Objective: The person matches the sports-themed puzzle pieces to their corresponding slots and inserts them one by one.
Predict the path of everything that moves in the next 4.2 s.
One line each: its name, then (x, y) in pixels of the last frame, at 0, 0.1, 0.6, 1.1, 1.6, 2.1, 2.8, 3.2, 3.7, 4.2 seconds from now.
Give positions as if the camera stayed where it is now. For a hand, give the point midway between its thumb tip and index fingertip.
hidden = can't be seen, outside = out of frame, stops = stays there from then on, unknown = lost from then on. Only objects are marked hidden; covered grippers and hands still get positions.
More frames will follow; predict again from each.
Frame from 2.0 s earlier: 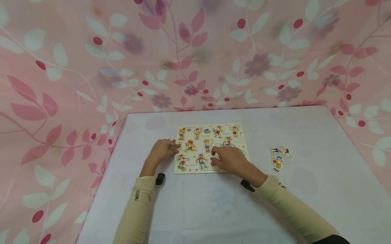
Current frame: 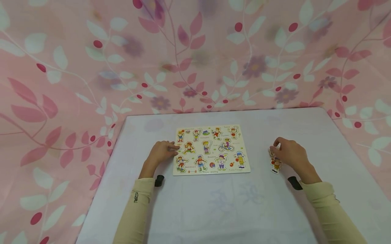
puzzle piece of child in purple shorts: (274, 152) (274, 152) (276, 152) (274, 149) (267, 148) (253, 152) (234, 159) (226, 161) (221, 162) (221, 161)
right hand: (272, 150) (274, 150) (280, 153) (278, 151) (270, 149) (256, 153) (235, 160) (225, 162) (221, 163) (221, 162)

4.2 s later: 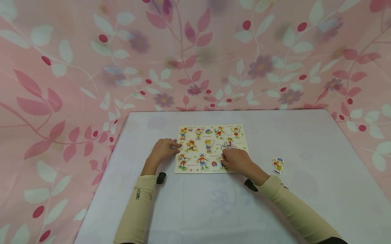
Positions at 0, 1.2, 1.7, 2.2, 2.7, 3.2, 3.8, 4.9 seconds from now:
basketball player puzzle piece with blue cap: (279, 165) (279, 165) (279, 165) (279, 165) (279, 165) (278, 165) (278, 164) (259, 158)
right hand: (223, 162) (239, 160) (253, 159) (266, 160) (273, 165) (278, 167) (280, 167) (260, 161)

